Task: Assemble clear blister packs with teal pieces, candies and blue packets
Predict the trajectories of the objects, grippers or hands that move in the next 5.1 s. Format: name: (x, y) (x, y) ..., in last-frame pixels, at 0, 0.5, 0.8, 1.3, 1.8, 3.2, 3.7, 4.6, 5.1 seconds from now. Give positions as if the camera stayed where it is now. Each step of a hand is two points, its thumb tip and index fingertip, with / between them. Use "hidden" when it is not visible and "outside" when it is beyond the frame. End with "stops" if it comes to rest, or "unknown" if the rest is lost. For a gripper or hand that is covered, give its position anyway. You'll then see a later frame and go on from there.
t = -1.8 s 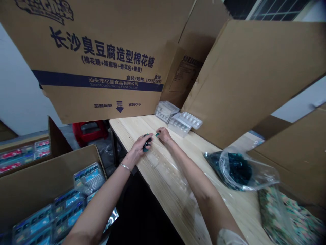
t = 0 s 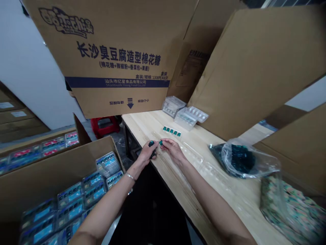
handful of dark teal pieces: (152, 149) (154, 151) (144, 152) (146, 151) (145, 150) (144, 147) (144, 147) (148, 146) (151, 147)
small teal piece: (161, 143) (160, 144) (155, 133) (150, 136) (150, 136) hidden (150, 135) stops
small teal piece: hidden hidden hidden hidden hidden hidden hidden (149, 144) (158, 140)
left hand: (160, 142)/(158, 144) (159, 143)/(158, 146) (150, 143)/(149, 145) (151, 143)/(151, 145) (150, 142)/(150, 145) (150, 140)/(150, 142) (151, 140)/(150, 142) (149, 136)/(154, 138) (158, 140)/(157, 139)
right hand: (162, 142)/(161, 140) (160, 145)/(159, 142) (156, 134)/(153, 134) (152, 135)/(150, 138) (152, 136)/(150, 137) unknown

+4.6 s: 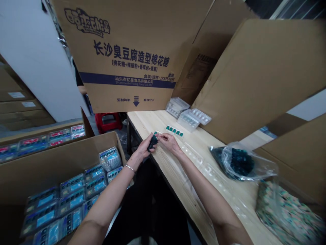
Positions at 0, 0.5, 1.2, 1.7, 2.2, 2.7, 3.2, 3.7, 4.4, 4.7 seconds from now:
handful of dark teal pieces: (152, 142) (155, 143) (155, 144) (155, 147) (152, 147) (150, 148) (150, 149) (153, 149) (152, 146) (155, 144)
left hand: (154, 133)/(158, 136) (162, 137)/(161, 137) (162, 138)/(159, 138) (161, 141)/(159, 141) (159, 140)/(157, 142) (157, 141)/(155, 142) (157, 142)/(156, 142) (161, 142)/(159, 144) (157, 138)/(157, 140) (158, 136)/(159, 139)
right hand: (158, 138)/(156, 138) (163, 135)/(163, 136) (163, 137)/(166, 136) (163, 140)/(164, 138) (160, 138)/(160, 138) (157, 134)/(159, 135) (168, 132)/(168, 132) (177, 140)/(176, 142) (161, 141)/(159, 140) (162, 141)/(160, 141)

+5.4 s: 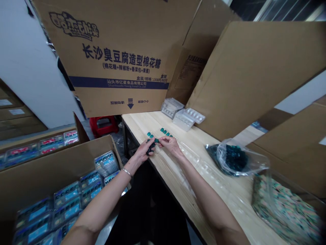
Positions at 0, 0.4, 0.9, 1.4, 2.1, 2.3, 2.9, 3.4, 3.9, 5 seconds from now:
handful of dark teal pieces: (151, 147) (151, 147) (153, 146) (150, 149) (145, 152) (145, 151) (144, 151) (150, 150) (150, 150) (160, 156)
small teal piece: hidden hidden hidden hidden hidden hidden hidden hidden (156, 144) (169, 148)
left hand: (155, 138)/(155, 141) (156, 139)/(155, 142) (158, 143)/(157, 143) (157, 145)/(156, 146) (152, 146)/(152, 148) (152, 146)/(152, 148) (148, 141)/(152, 144) (152, 138)/(156, 145) (156, 142)/(155, 143) (171, 148)/(167, 149)
right hand: (159, 140)/(159, 141) (158, 141)/(158, 141) (161, 142)/(159, 143) (157, 146)/(155, 142) (156, 139)/(154, 139) (155, 139)/(153, 140) (154, 140)/(153, 138) (154, 145)/(153, 145) (157, 145)/(157, 141) (169, 152)/(171, 149)

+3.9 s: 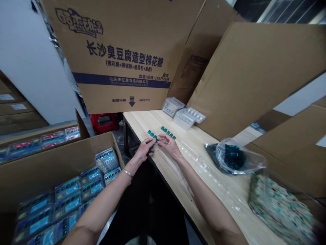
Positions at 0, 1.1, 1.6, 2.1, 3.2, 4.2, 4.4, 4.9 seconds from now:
handful of dark teal pieces: (151, 146) (161, 153) (220, 193) outside (241, 221) (271, 237) (269, 220) outside
small teal piece: (157, 141) (169, 145) (236, 189) outside (262, 213) (291, 236) (299, 242) outside
left hand: (156, 139)/(156, 140) (171, 145)/(168, 146) (236, 190)/(233, 187) outside (268, 215)/(256, 212) outside/(283, 231) (312, 232)/(282, 216) outside
right hand: (158, 142)/(158, 138) (169, 149)/(171, 146) outside unknown

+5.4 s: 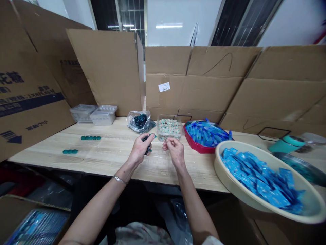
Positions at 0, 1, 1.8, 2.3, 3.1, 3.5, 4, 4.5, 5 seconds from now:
handful of dark teal pieces: (147, 144) (157, 146) (101, 152) (77, 155) (75, 167) (63, 171) (66, 173) (62, 169) (66, 166)
small teal piece: (157, 138) (165, 138) (108, 144) (84, 147) (79, 157) (77, 148) (81, 151) (78, 151) (78, 151)
left hand: (156, 134)/(153, 138) (166, 139)/(163, 142) (109, 144)/(111, 147) (85, 148)/(87, 149) (79, 156)/(85, 158) (67, 160)/(73, 162) (68, 162)/(74, 164) (56, 159)/(69, 158) (60, 155)/(72, 154)
right hand: (166, 139)/(166, 140) (296, 135)/(295, 145) (110, 143)/(108, 143) (85, 147)/(82, 149) (79, 156)/(76, 157) (76, 148)/(75, 149) (81, 150)/(79, 152) (76, 150)/(73, 151) (69, 158)/(71, 159)

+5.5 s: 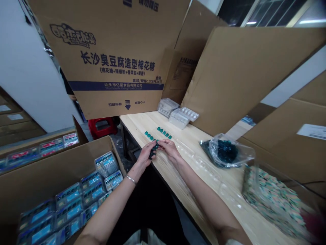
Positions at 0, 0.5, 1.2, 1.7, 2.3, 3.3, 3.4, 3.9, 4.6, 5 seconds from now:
handful of dark teal pieces: (153, 150) (154, 151) (155, 150) (154, 149) (154, 156) (151, 154) (152, 154) (153, 158) (150, 153) (151, 154)
small teal piece: (156, 147) (162, 154) stops
left hand: (156, 143)/(157, 141) (160, 143)/(159, 143) (162, 144)/(162, 144) (162, 145)/(161, 144) (162, 151)/(161, 152) (160, 149)/(158, 149) (161, 148)/(159, 149) (159, 147)/(159, 149) (156, 152)/(157, 152) (155, 153)/(157, 152)
right hand: (158, 141)/(159, 142) (160, 142)/(162, 141) (163, 144)/(163, 144) (163, 144)/(161, 144) (165, 147)/(164, 145) (161, 145)/(161, 146) (161, 146)/(162, 146) (161, 149)/(161, 146) (161, 141)/(160, 142) (157, 143)/(156, 144)

